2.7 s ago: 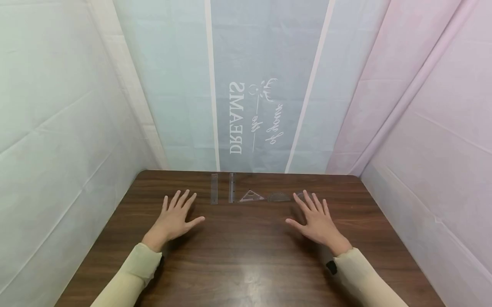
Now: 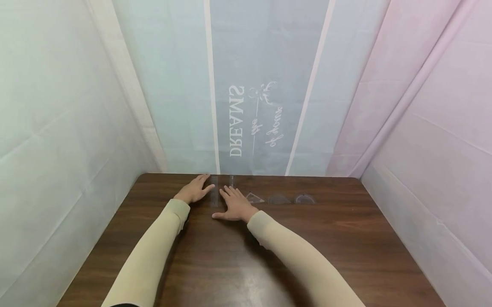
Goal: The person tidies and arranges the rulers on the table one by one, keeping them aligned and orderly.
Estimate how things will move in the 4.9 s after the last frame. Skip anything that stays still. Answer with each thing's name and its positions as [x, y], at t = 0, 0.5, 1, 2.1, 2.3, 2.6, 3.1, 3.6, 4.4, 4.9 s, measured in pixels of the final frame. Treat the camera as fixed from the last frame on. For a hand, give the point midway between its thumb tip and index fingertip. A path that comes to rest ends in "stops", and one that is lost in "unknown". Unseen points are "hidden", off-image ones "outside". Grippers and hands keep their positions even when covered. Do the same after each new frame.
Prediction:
clear plastic straight ruler: [215, 192] [215, 192] [215, 192] [215, 191] [215, 192] [215, 192] [214, 192] [214, 194] [223, 212] [227, 222]
left hand: [213, 180] [215, 180] [215, 179] [216, 181] [216, 181] [216, 179] [214, 178] [214, 180] [223, 193] [226, 203]

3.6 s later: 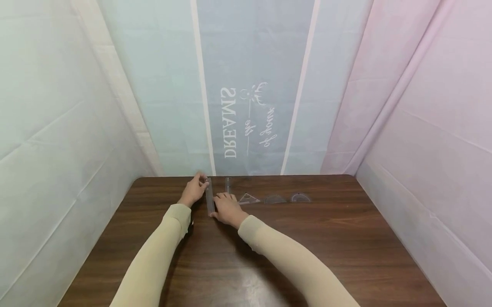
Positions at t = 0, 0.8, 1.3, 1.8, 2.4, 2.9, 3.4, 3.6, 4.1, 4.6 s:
clear plastic straight ruler: [209, 196] [218, 213] [222, 223] [220, 232] [216, 241] [210, 246] [203, 250] stops
left hand: [210, 182] [218, 195] [222, 204] [219, 215] [215, 226] [211, 231] [205, 234] stops
right hand: [213, 208] [224, 227] [227, 238] [227, 248] [222, 260] [215, 267] [208, 271] [205, 271] stops

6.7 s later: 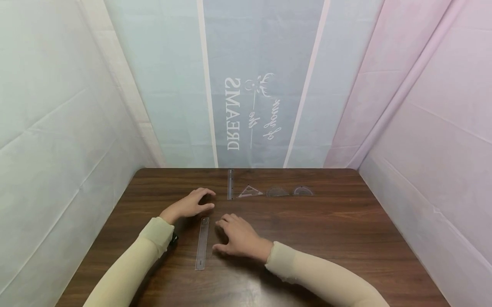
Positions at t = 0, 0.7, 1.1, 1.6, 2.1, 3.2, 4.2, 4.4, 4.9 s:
left hand: [216, 201] [224, 188] [228, 181] [228, 177] stops
right hand: [217, 238] [231, 208] [233, 199] stops

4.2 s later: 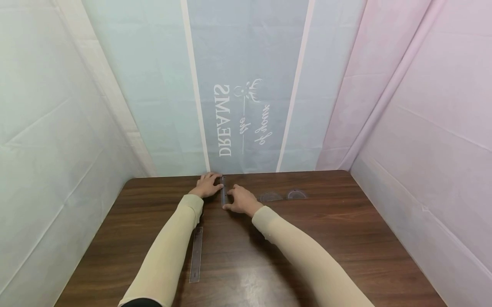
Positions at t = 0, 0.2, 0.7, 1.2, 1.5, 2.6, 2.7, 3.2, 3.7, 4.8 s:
bluish shiny straight ruler: [224, 192] [224, 192] [222, 192] [221, 190] [220, 190] [225, 202] [226, 203] [227, 212] [225, 220] [216, 245]
left hand: [224, 181] [224, 181] [222, 179] [219, 177] [216, 176] [222, 186] [223, 187] [225, 196] [222, 205] [217, 230]
right hand: [227, 201] [228, 201] [228, 202] [228, 202] [228, 202] [233, 215] [234, 217] [234, 227] [234, 237] [223, 264]

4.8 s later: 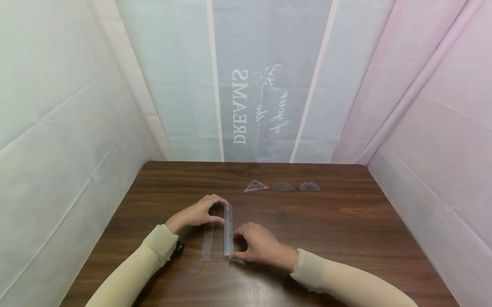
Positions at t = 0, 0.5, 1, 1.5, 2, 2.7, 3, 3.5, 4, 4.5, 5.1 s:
bluish shiny straight ruler: [228, 230] [223, 232] [218, 230] [221, 227] [222, 228] [224, 222] [226, 222] [227, 223] [230, 227] stops
left hand: [229, 216] [227, 219] [226, 220] [226, 221] [226, 220] [225, 220] [225, 220] [225, 220] [226, 220] [228, 215] [242, 204]
right hand: [234, 249] [230, 253] [229, 254] [229, 255] [229, 255] [229, 253] [229, 254] [230, 254] [230, 255] [233, 254] [253, 235]

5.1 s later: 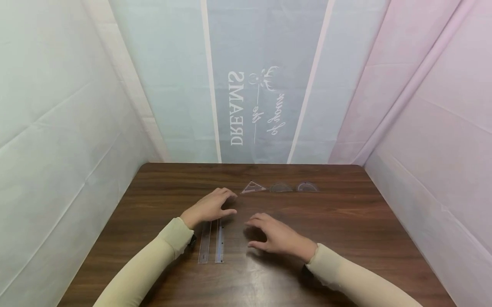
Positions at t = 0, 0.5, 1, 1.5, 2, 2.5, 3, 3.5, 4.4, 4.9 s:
left hand: [239, 206] [256, 201] [266, 195] [273, 190] [278, 189] stops
right hand: [250, 237] [273, 210] [283, 194] [286, 189] stops

